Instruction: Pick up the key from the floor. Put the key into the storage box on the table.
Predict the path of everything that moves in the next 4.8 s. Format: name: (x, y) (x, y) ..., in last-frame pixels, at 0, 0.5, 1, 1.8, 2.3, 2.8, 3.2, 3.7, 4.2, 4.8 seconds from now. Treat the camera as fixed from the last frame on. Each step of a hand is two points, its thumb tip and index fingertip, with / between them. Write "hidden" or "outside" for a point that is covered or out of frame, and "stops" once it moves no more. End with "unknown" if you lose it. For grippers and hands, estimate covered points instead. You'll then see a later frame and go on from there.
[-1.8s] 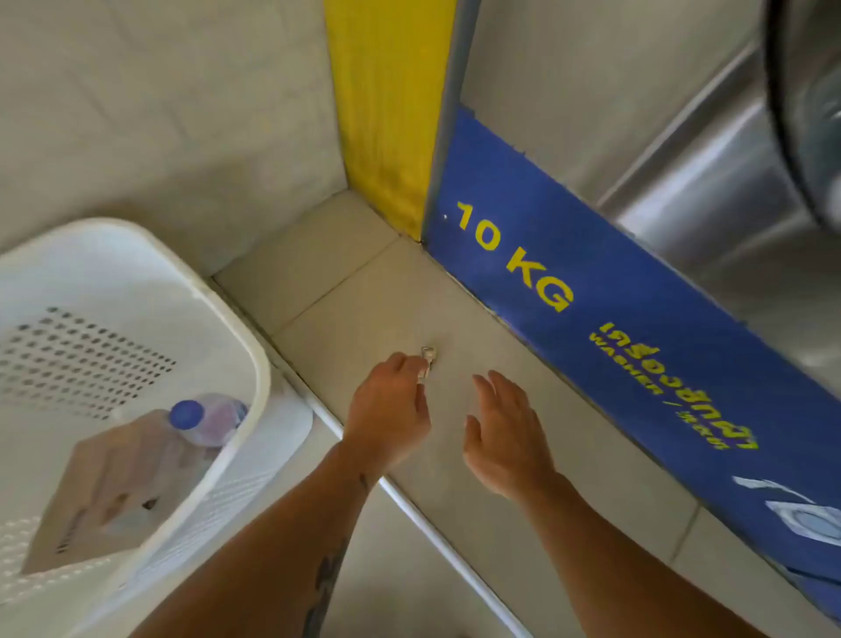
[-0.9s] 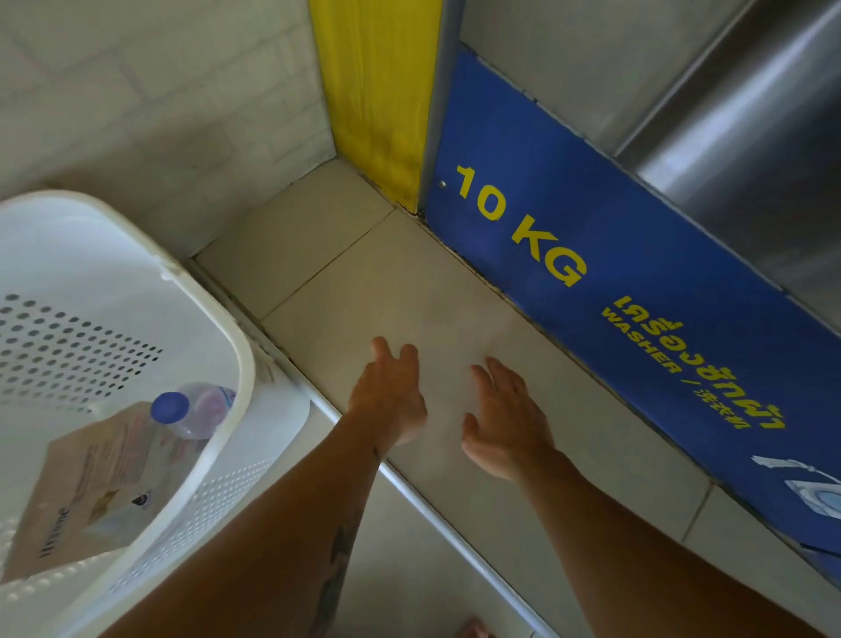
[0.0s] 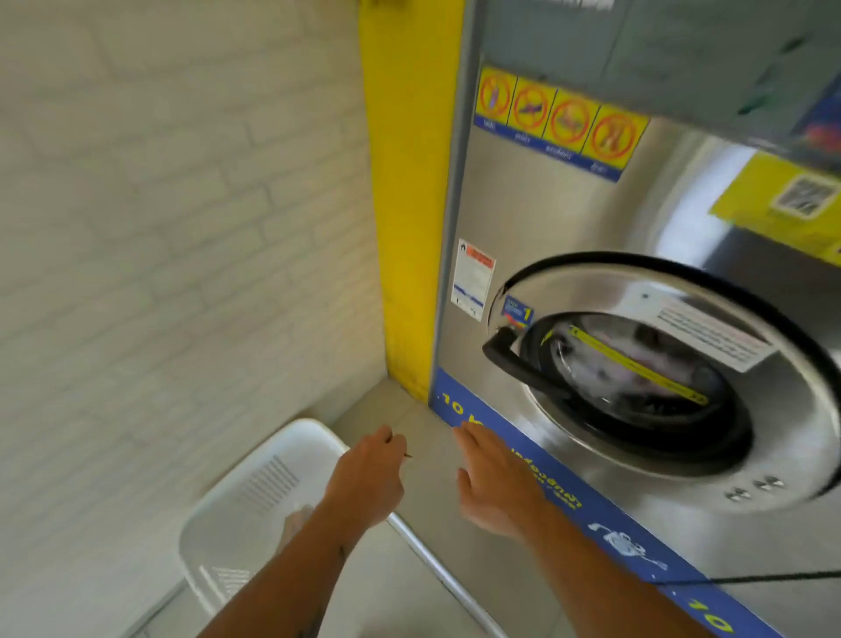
small bunch of metal keys: (402, 453) (329, 575) hidden hidden hidden hidden hidden hidden hidden hidden
left hand: (384, 466)/(398, 456) outside/(326, 599) unknown
right hand: (459, 463)/(456, 423) (424, 606)/(401, 537) unknown

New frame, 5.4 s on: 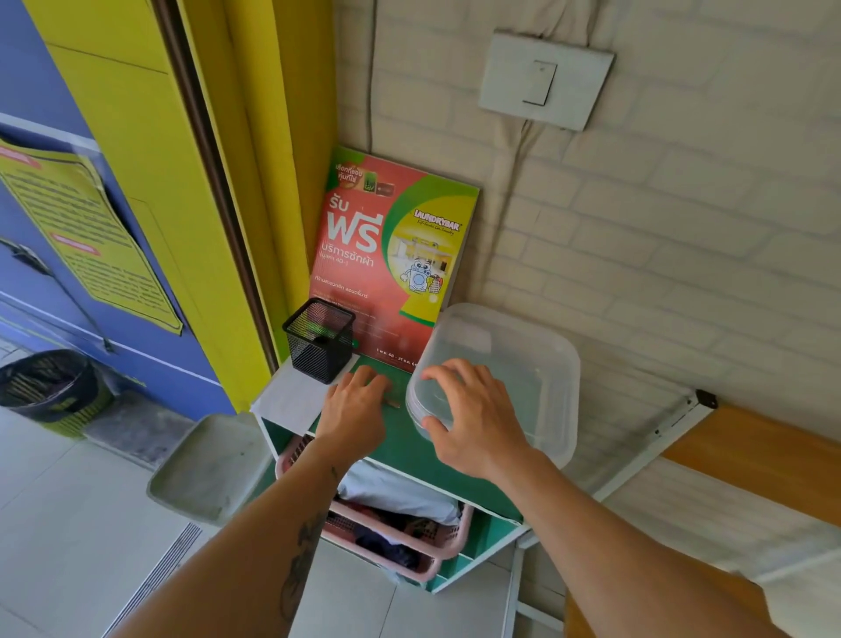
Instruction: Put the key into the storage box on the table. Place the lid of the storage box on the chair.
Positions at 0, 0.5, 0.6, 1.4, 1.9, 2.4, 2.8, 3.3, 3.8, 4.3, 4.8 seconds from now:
small bunch of metal keys: (389, 404) (379, 403) (376, 403) (359, 403) stops
clear plastic box lid: (497, 379) (497, 379) (497, 379) (495, 379) (494, 376) (497, 378) (497, 380) (499, 376) (534, 366) (690, 483) outside
left hand: (375, 405)/(390, 388) (391, 403)/(401, 390) (393, 407)/(403, 393) (408, 417)/(409, 396) (402, 419)/(408, 396) (388, 409)/(405, 390) (441, 357)/(434, 330) (461, 369)/(451, 332) (495, 362)/(487, 318) (666, 487)/(642, 424) (743, 634)/(712, 571)
right hand: (429, 418)/(428, 379) (429, 428)/(443, 375) (429, 430)/(446, 375) (422, 426)/(446, 391) (427, 413)/(452, 389) (436, 419)/(448, 380) (544, 387)/(566, 354) (526, 399)/(557, 362) (578, 387)/(611, 349) (755, 529)/(785, 485) outside

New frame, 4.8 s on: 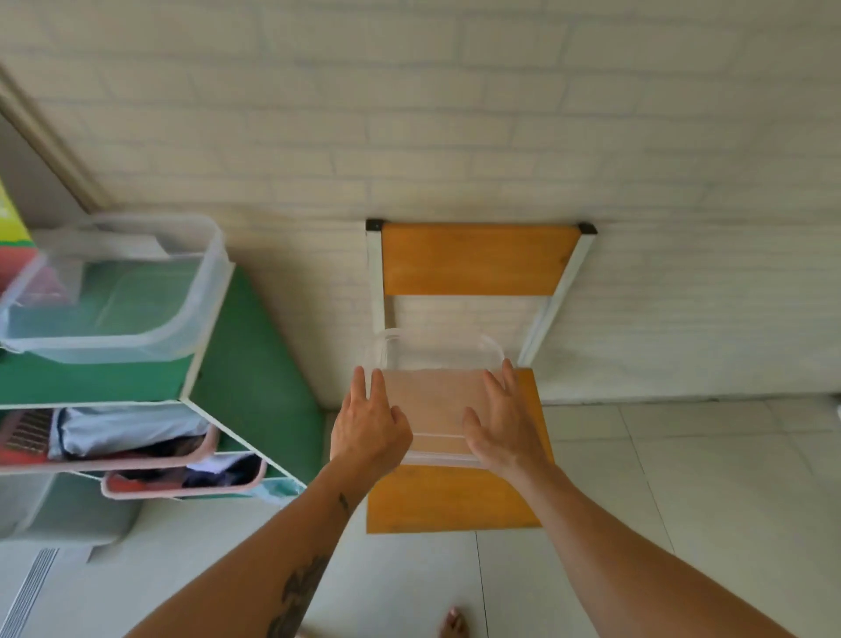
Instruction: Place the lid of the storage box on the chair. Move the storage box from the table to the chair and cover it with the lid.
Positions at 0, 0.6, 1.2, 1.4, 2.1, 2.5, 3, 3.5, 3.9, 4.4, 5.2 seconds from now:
small bunch of metal keys: outside outside outside outside outside outside outside outside (31, 344) (27, 339) hidden
clear plastic box lid: (438, 396) (450, 431) (436, 433) stops
left hand: (393, 405)/(378, 368) (429, 446)/(415, 411) (414, 441)/(412, 418) (400, 419)/(408, 402) (219, 351)/(244, 330) (22, 312)/(54, 291) outside outside/(1, 326) outside/(21, 339) outside/(6, 337) outside/(11, 235)
right hand: (465, 404)/(488, 365) (471, 439)/(486, 412) (465, 436)/(476, 409) (457, 415)/(464, 386) (330, 322)/(337, 284) (176, 293)/(199, 256) (155, 275)/(174, 244) (176, 281)/(189, 251) (181, 277)/(193, 249) (189, 292)/(197, 260) (176, 290)/(189, 256)

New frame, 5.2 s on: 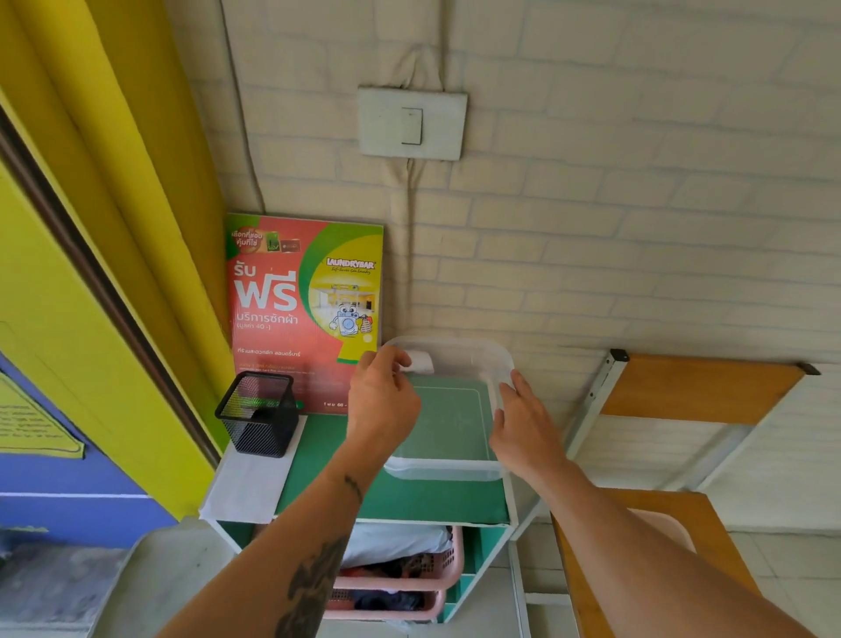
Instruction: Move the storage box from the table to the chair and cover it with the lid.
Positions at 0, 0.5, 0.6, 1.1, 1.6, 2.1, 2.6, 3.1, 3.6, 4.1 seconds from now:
clear plastic box lid: (653, 542) (653, 542) (653, 542) (653, 542) (653, 542) (653, 542) (653, 542) (656, 567) (686, 560) (742, 494)
left hand: (391, 375)/(407, 365) (430, 404)/(448, 394) (433, 407)/(450, 394) (430, 405)/(443, 389) (492, 404)/(514, 395) (655, 505)/(677, 496) (651, 574)/(641, 550) (628, 590)/(612, 552) (653, 567)/(645, 530) (715, 503)/(695, 456)
right hand: (498, 414)/(501, 382) (494, 417)/(497, 382) (493, 417)/(497, 382) (495, 411)/(499, 379) (575, 419)/(580, 386) (740, 522)/(723, 495) (740, 587)/(726, 560) (691, 588)/(696, 559) (719, 577)/(727, 556) (807, 506)/(805, 472)

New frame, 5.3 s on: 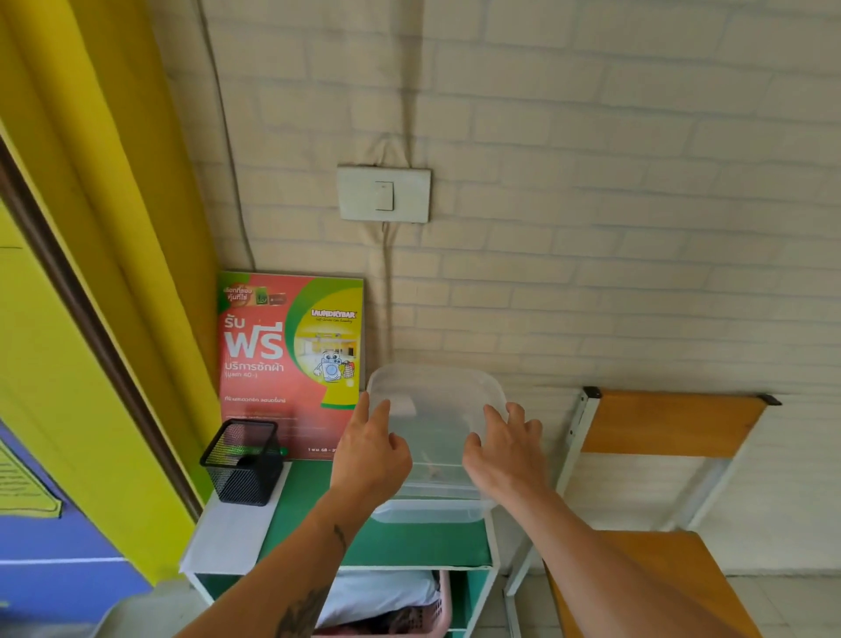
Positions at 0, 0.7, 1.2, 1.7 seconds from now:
left hand: (391, 439)/(386, 403) (387, 451)/(379, 416) (407, 421)/(403, 388) (415, 429)/(399, 390)
right hand: (474, 432)/(485, 410) (463, 439)/(474, 415) (456, 421)/(468, 385) (446, 428)/(465, 390)

